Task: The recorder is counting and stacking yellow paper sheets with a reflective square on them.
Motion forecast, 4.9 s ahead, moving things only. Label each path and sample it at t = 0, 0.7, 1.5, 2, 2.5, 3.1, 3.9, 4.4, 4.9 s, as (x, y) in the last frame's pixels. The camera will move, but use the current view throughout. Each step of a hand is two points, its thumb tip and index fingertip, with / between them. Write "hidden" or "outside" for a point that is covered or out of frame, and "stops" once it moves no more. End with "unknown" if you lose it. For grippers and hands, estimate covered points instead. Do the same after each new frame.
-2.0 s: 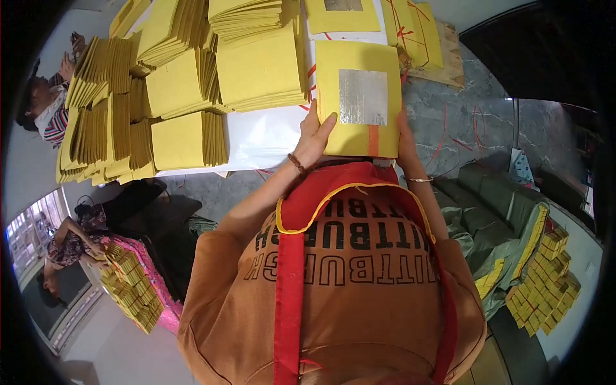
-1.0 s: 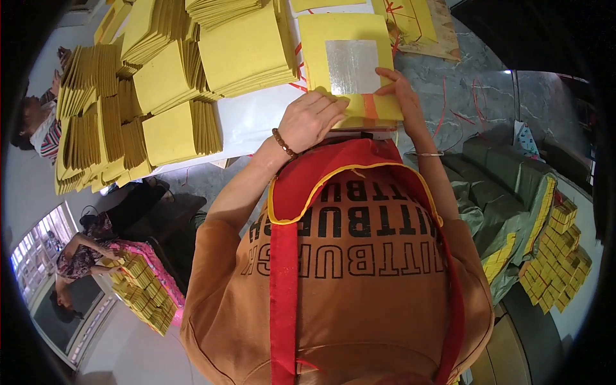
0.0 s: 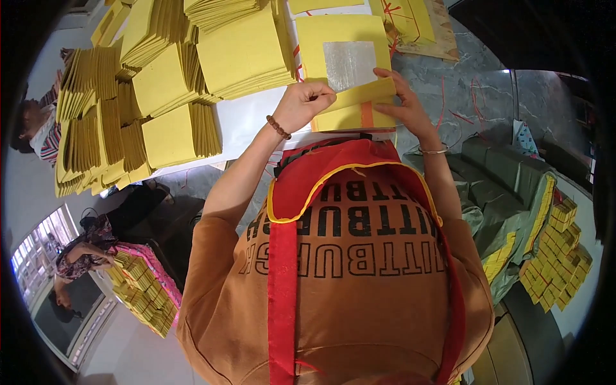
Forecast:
left hand: (332, 97)/(333, 101) (332, 99)/(331, 103) (329, 102)/(332, 103) (329, 102)/(332, 104) (330, 111)/(336, 109) (333, 113)/(335, 108) (338, 127)/(342, 116) (340, 125)/(339, 116) (340, 111)/(336, 108)

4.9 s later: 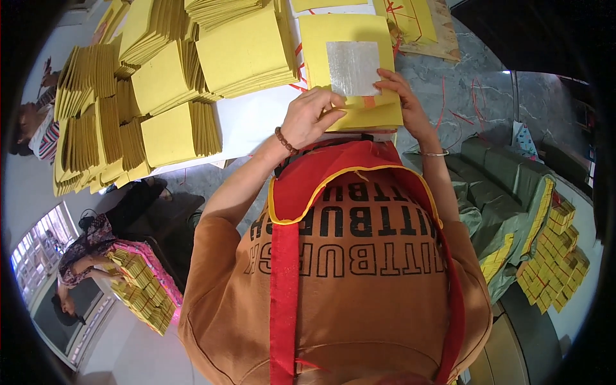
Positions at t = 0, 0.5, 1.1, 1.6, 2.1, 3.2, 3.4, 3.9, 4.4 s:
left hand: (342, 112)/(338, 108) (344, 116)/(337, 112) (345, 124)/(340, 113) (344, 121)/(343, 109) (340, 110)/(342, 106) (345, 119)/(343, 113) (341, 107)/(338, 103) (323, 103)/(335, 86) (322, 112)/(318, 104)

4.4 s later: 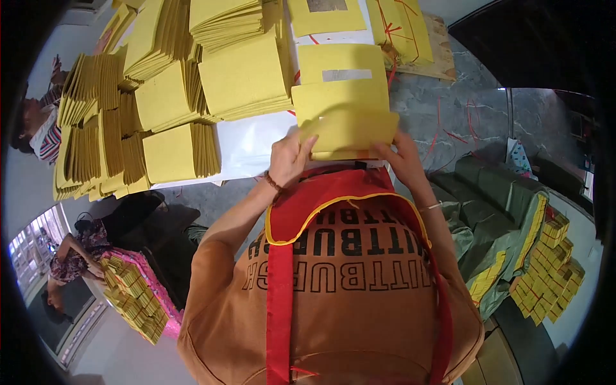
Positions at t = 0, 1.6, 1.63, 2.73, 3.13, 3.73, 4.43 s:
yellow foil-square paper sheets: (345, 104) (346, 98) (347, 98) (344, 92) (340, 93) (248, 77) (252, 79)
left hand: (318, 139)/(315, 130) (313, 122)/(304, 110) (311, 124)/(302, 108) (344, 144)/(352, 114) (348, 133)/(359, 109) (240, 97)/(252, 73) (267, 108)/(268, 72)
right hand: (372, 153)/(371, 138) (373, 131)/(378, 115) (373, 131)/(378, 115) (351, 128)/(357, 101) (425, 100)/(418, 86) (406, 114)/(401, 105) (400, 112)/(397, 102)

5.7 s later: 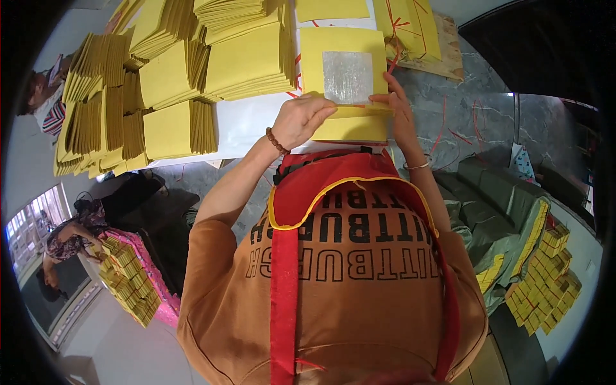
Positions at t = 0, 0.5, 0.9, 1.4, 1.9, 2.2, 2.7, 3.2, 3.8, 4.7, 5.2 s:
yellow foil-square paper sheets: (346, 74) (345, 74) (345, 74) (348, 72) (348, 100) (349, 88) (345, 86) (345, 81) (346, 81) (257, 46) (251, 60)
left hand: (333, 111)/(332, 107) (329, 110)/(328, 110) (329, 108)/(329, 111) (323, 119)/(327, 94) (313, 135)/(319, 127) (317, 102)/(314, 104) (315, 99)/(313, 102) (356, 100)/(356, 72) (353, 109)/(352, 76) (239, 70)/(246, 39) (242, 83)/(251, 53)
right hand: (391, 94)/(373, 95) (389, 94)/(381, 79) (390, 95)/(380, 82) (375, 106)/(373, 91) (376, 141)/(373, 131) (377, 106)/(389, 85) (380, 103)/(380, 89) (381, 106)/(381, 92) (354, 107)/(360, 79) (409, 91)/(402, 83) (400, 92)/(393, 84)

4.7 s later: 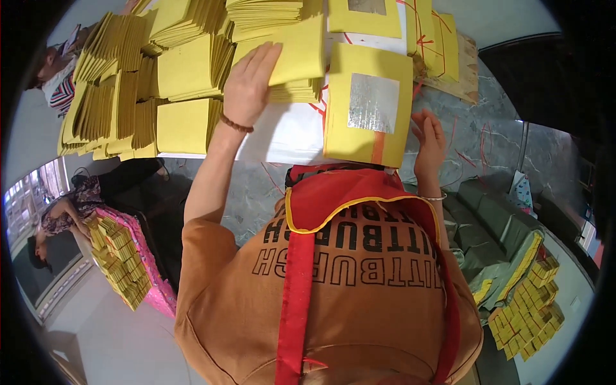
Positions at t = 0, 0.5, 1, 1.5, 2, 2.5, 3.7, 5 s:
yellow foil-square paper sheets: (287, 53) (277, 64) (278, 66) (275, 65) (269, 60) (262, 59) stops
yellow foil-square paper sheets: (370, 104) (370, 104) (370, 104) (370, 104) (370, 104) (369, 101) (370, 91) (370, 98)
left hand: (265, 76)/(277, 45) (264, 86)/(278, 57) (282, 100)/(283, 60) (298, 98)/(301, 65) (306, 94)/(305, 63) (349, 157)/(358, 142) (347, 120)/(346, 122) (338, 104)/(329, 108)
right hand: (428, 120)/(422, 110) (419, 119)/(414, 109) (418, 117)/(414, 107) (417, 118)/(415, 108) (393, 123)/(397, 106) (394, 122)/(387, 121) (392, 129)/(388, 109) (395, 116)/(407, 100)

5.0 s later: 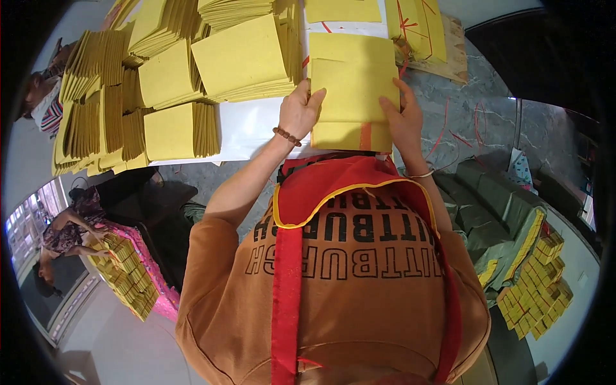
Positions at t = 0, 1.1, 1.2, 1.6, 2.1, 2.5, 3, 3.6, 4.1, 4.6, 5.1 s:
yellow foil-square paper sheets: (353, 85) (351, 84) (350, 83) (288, 130) (264, 126) (263, 124) (260, 128) (253, 131) stops
left hand: (321, 94)/(314, 99) (361, 118)/(364, 89) (357, 108)/(364, 84) (262, 152)/(276, 122) (274, 149)/(273, 121) (276, 146)/(272, 120) (270, 130)/(269, 112) (342, 141)/(346, 121) (342, 148)/(353, 122) (343, 145)/(350, 125) (340, 112)/(340, 112)
right hand: (381, 100)/(392, 83) (368, 92)/(369, 71) (384, 80)/(381, 62) (420, 85)/(411, 72) (303, 141)/(291, 134) (289, 159)/(289, 147) (342, 122)/(332, 108) (387, 105)/(379, 102) (398, 96)/(385, 86) (406, 96)/(377, 90) (405, 96)/(376, 97)

